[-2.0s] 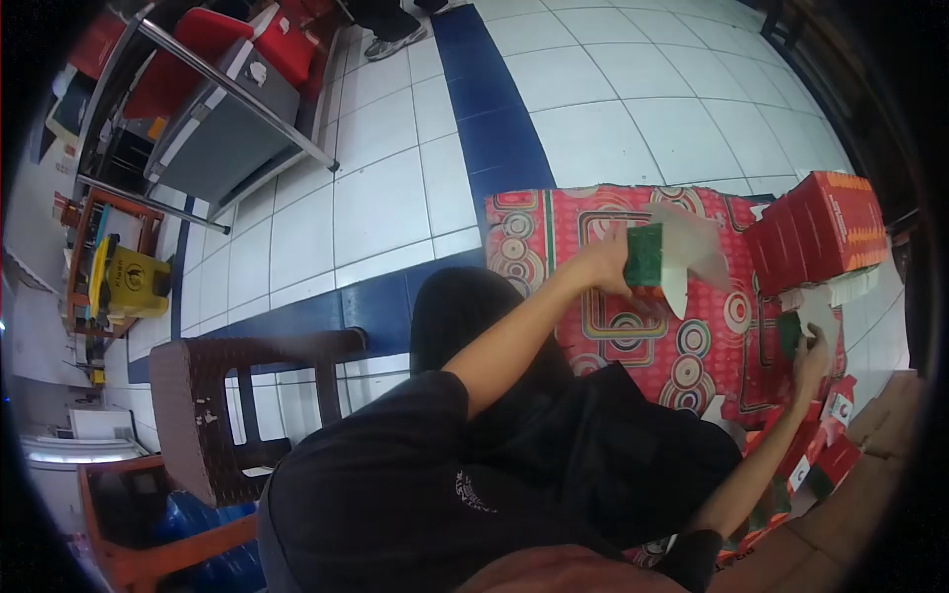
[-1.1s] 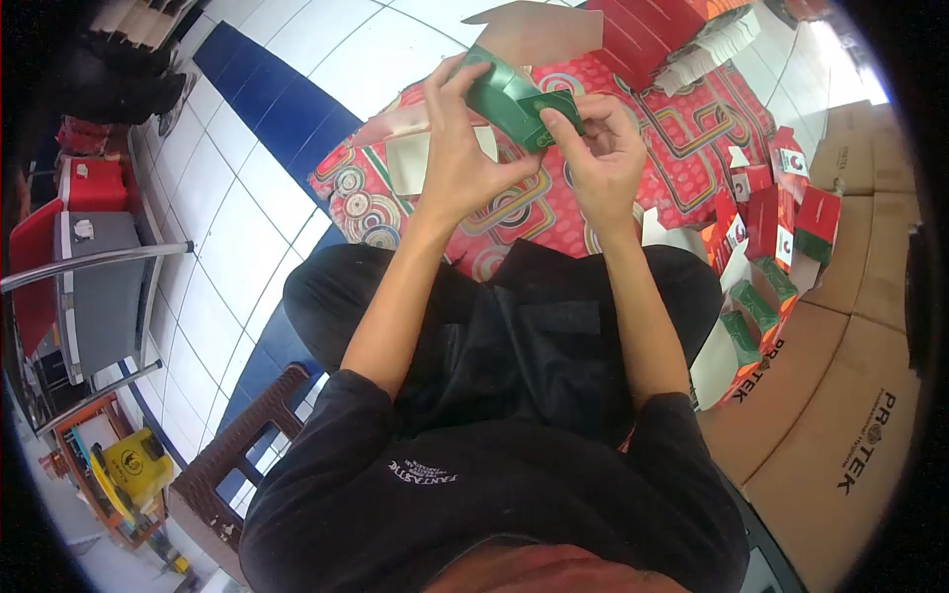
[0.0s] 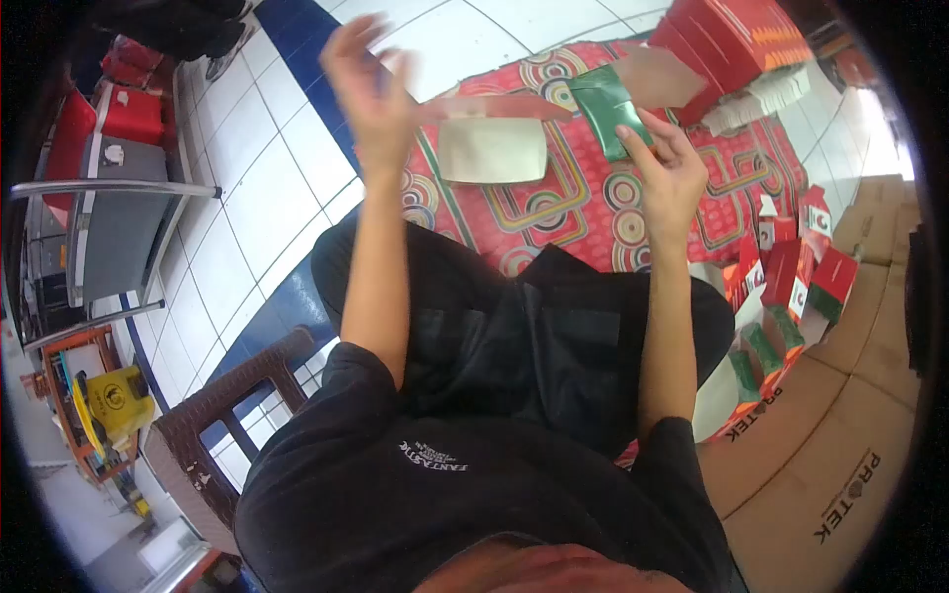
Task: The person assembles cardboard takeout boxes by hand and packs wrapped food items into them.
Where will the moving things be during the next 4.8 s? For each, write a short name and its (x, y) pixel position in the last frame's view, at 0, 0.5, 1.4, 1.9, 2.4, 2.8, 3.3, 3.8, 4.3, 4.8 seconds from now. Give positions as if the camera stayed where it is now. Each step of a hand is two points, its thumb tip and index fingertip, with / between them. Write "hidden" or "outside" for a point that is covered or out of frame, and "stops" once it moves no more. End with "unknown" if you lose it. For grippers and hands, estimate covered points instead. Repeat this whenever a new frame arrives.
nested stack of red and green takeout boxes: (492, 145) (505, 137) (520, 117) (560, 133) (558, 133) (548, 129) (551, 130) (561, 141) (566, 149) (571, 157)
red and green takeout box: (618, 107) (597, 149) (657, 119) (625, 108) (615, 107) (605, 112) (610, 114) (606, 139) stops
left hand: (411, 54)/(367, 21) (472, 194)/(475, 123) (525, 141)/(470, 75) (573, 170)/(540, 81) (571, 169)/(541, 79) (570, 168)/(528, 78) (568, 166)/(536, 78) (574, 182)/(568, 95) (566, 189)/(576, 106) (569, 191)/(582, 112)
right hand: (621, 133)/(632, 116) (595, 162)/(599, 144) (675, 144)/(678, 120) (629, 131)/(642, 117) (615, 134)/(633, 123) (598, 138)/(620, 126) (596, 140)/(625, 129) (615, 132)/(632, 121) (606, 130)/(607, 122) (597, 134)/(601, 125)

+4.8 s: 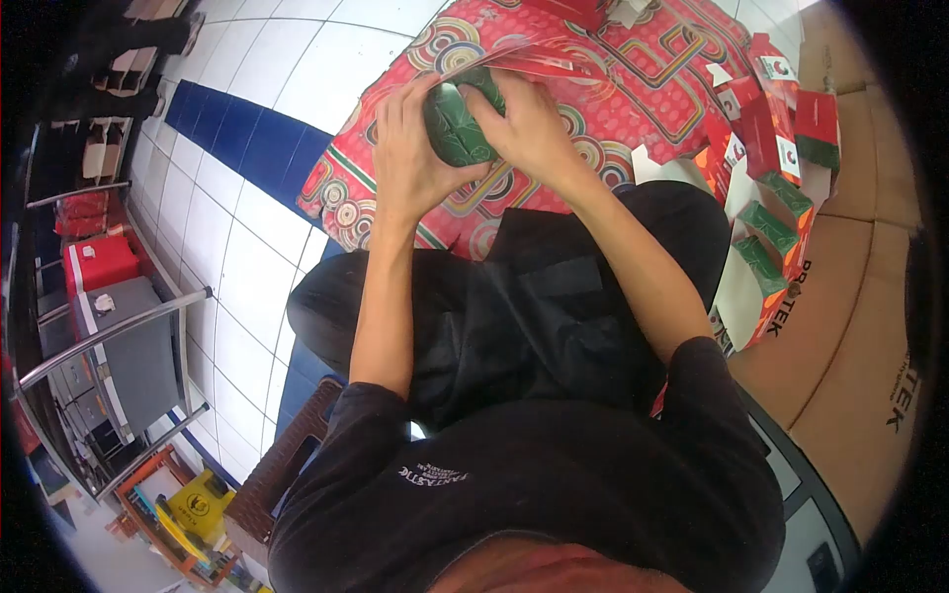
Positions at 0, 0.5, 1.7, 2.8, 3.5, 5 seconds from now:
nested stack of red and green takeout boxes: (457, 125) (428, 110) (450, 81) (379, 89) (336, 92) (418, 123)
red and green takeout box: (483, 93) (478, 72) (478, 41) hidden hidden hidden
red and green takeout box: hidden hidden (763, 128) (504, 141) (548, 87) (478, 89)
left hand: (476, 157)/(438, 78) (467, 150)/(383, 78) (455, 129)/(371, 72) (409, 107)/(328, 93) (385, 112)/(291, 99) (450, 168)/(375, 77)
right hand: (467, 89)/(472, 77) (551, 38)/(562, 25) (769, 141)/(792, 132) (524, 126)/(521, 104) (530, 134)/(539, 132) (457, 104)/(469, 98)

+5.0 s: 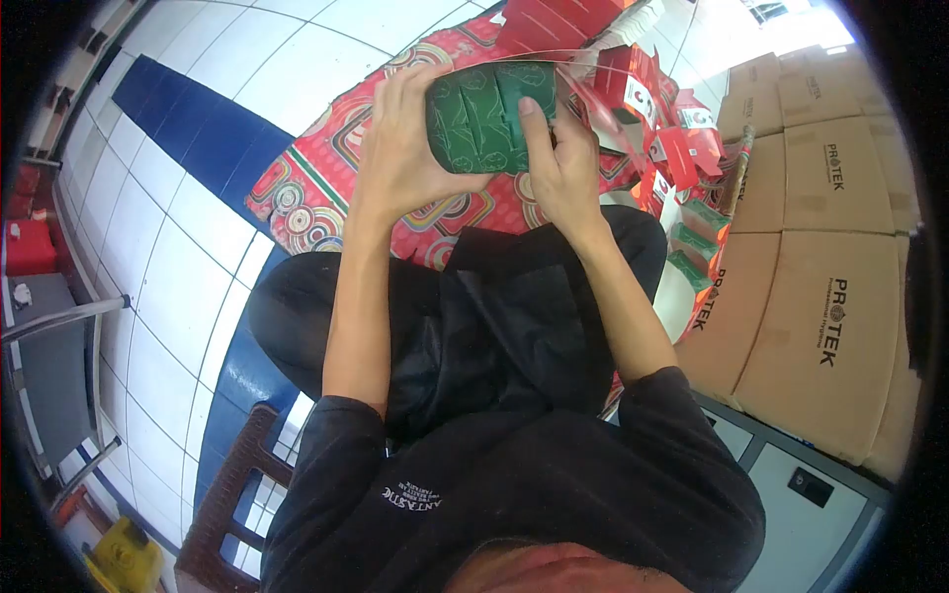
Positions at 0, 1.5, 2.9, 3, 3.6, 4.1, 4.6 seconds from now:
nested stack of red and green takeout boxes: (472, 119) (489, 128) (335, 70) (304, 77) (319, 77) (368, 88) (399, 95)
red and green takeout box: (534, 104) (543, 122) hidden hidden hidden hidden hidden
red and green takeout box: (626, 86) (626, 86) (519, 142) (498, 146) (481, 167) (510, 69) (485, 61)
left hand: (479, 166)/(453, 68) (496, 183)/(456, 89) (383, 99)/(270, 80) (355, 96)/(244, 94) (369, 105)/(261, 87) (391, 129)/(306, 71) (411, 143)/(344, 65)
right hand: (519, 110)/(517, 109) (566, 123)/(569, 110) (564, 188)/(564, 191) (557, 195)/(552, 186) (468, 212)/(468, 192) (533, 84)/(519, 46) (477, 77)/(481, 54)

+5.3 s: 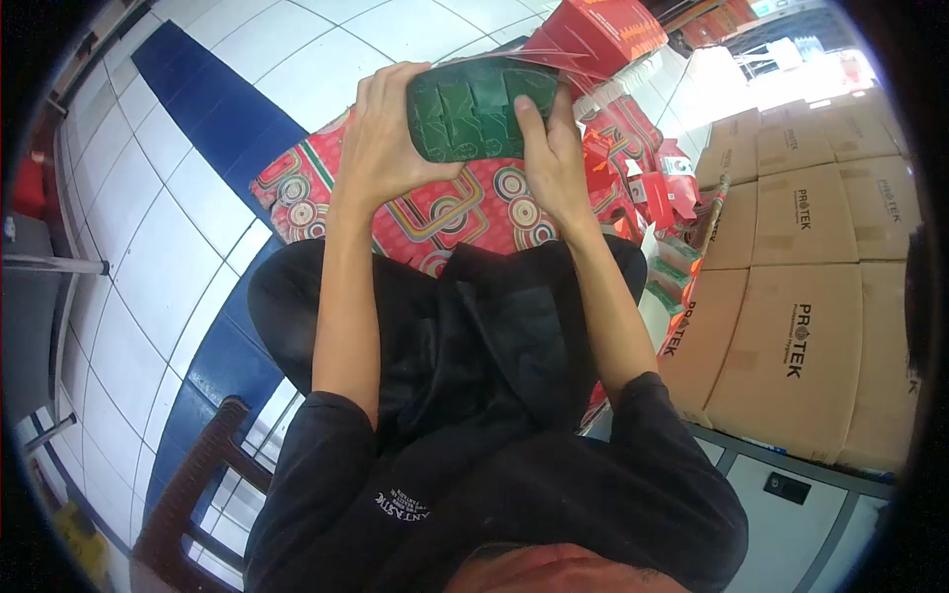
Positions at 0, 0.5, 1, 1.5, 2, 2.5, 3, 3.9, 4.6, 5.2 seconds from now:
nested stack of red and green takeout boxes: (469, 113) (485, 114) (495, 113) (505, 118) (505, 127) (502, 111) (502, 99) (500, 112) (456, 99) (412, 78)
red and green takeout box: (534, 101) (536, 111) (560, 111) (557, 117) (565, 114) hidden hidden hidden hidden hidden
red and green takeout box: (599, 160) (599, 160) (599, 160) (599, 160) (599, 160) (599, 160) (599, 160) (599, 160) (563, 151) (549, 161)
left hand: (457, 152)/(426, 68) (465, 157)/(440, 67) (480, 169)/(440, 75) (487, 175)/(449, 77) (478, 170)/(464, 81) (489, 161)/(455, 76) (464, 105)/(435, 103) (475, 122)/(432, 95) (460, 119)/(393, 92) (420, 94)/(350, 86)
right hand: (523, 101)/(526, 79) (537, 116)/(535, 94) (602, 96)/(600, 85) (587, 104)/(588, 84) (566, 91)/(556, 85) (577, 97)/(564, 86) (515, 161)/(506, 139) (529, 138)/(555, 86) (596, 172)/(610, 167) (605, 130)/(587, 136)

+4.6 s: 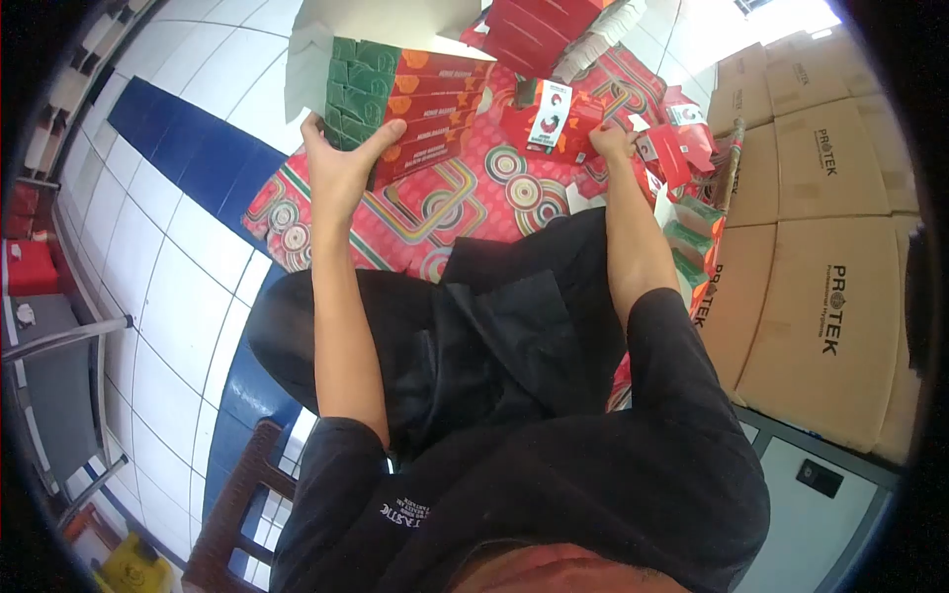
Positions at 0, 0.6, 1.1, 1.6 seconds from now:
nested stack of red and green takeout boxes: (400, 101) (349, 91) (369, 88) (422, 113)
red and green takeout box: (555, 119) (533, 138) (543, 139) (548, 81)
left hand: (405, 124)/(336, 109) (355, 109)/(293, 115) (377, 110)/(307, 110) (426, 160)/(362, 103)
right hand: (595, 136)/(610, 127) (590, 91)/(573, 101) (509, 169)/(514, 159) (569, 90)/(555, 71)

